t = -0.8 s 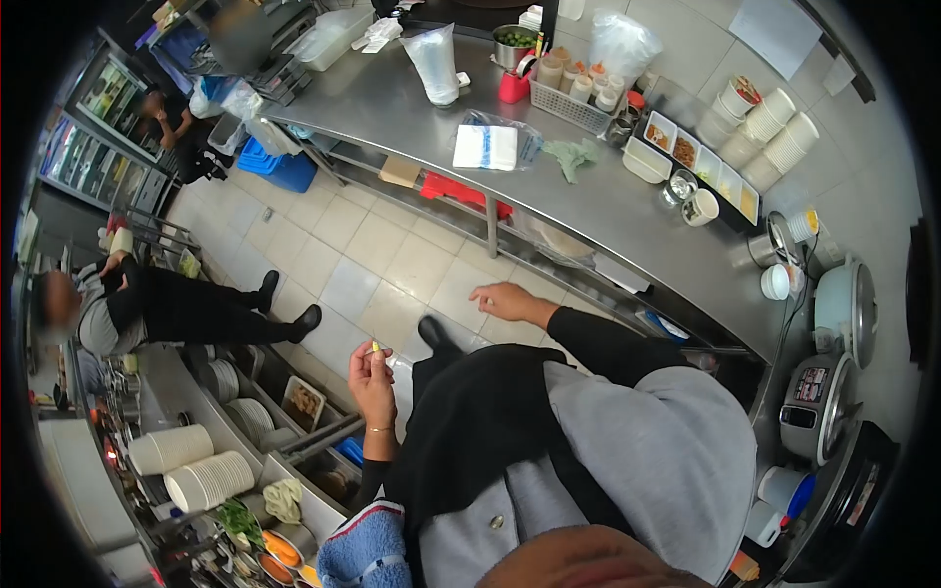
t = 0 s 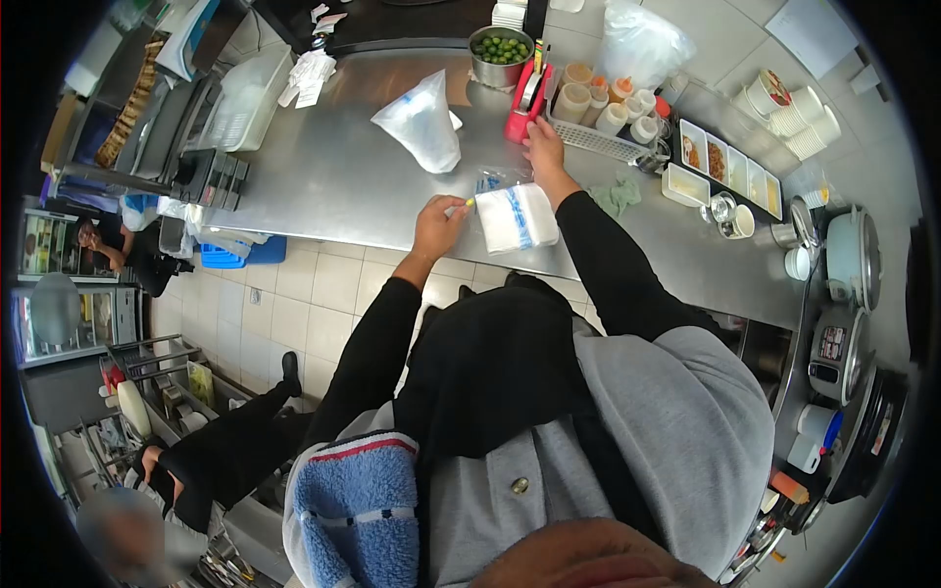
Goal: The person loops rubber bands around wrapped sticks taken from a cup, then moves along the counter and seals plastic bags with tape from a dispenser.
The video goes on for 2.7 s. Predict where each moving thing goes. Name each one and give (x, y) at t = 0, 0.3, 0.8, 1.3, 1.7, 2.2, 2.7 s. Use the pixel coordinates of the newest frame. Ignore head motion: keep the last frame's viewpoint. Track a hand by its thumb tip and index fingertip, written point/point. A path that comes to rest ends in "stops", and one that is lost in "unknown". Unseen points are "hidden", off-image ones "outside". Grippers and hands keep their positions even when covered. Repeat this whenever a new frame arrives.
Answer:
small wrapped stick with yellow tip: (469, 203) (465, 176) (470, 148) (505, 144) (515, 149) stops
left hand: (465, 210)/(461, 205) (464, 182)/(459, 180) (463, 151)/(467, 152) (498, 145)/(500, 147) stops
right hand: (526, 124)/(533, 118) (524, 106)/(521, 107) (521, 103)/(524, 105) (507, 144)/(506, 150) (507, 155)/(509, 161) (507, 157)/(507, 162) unknown

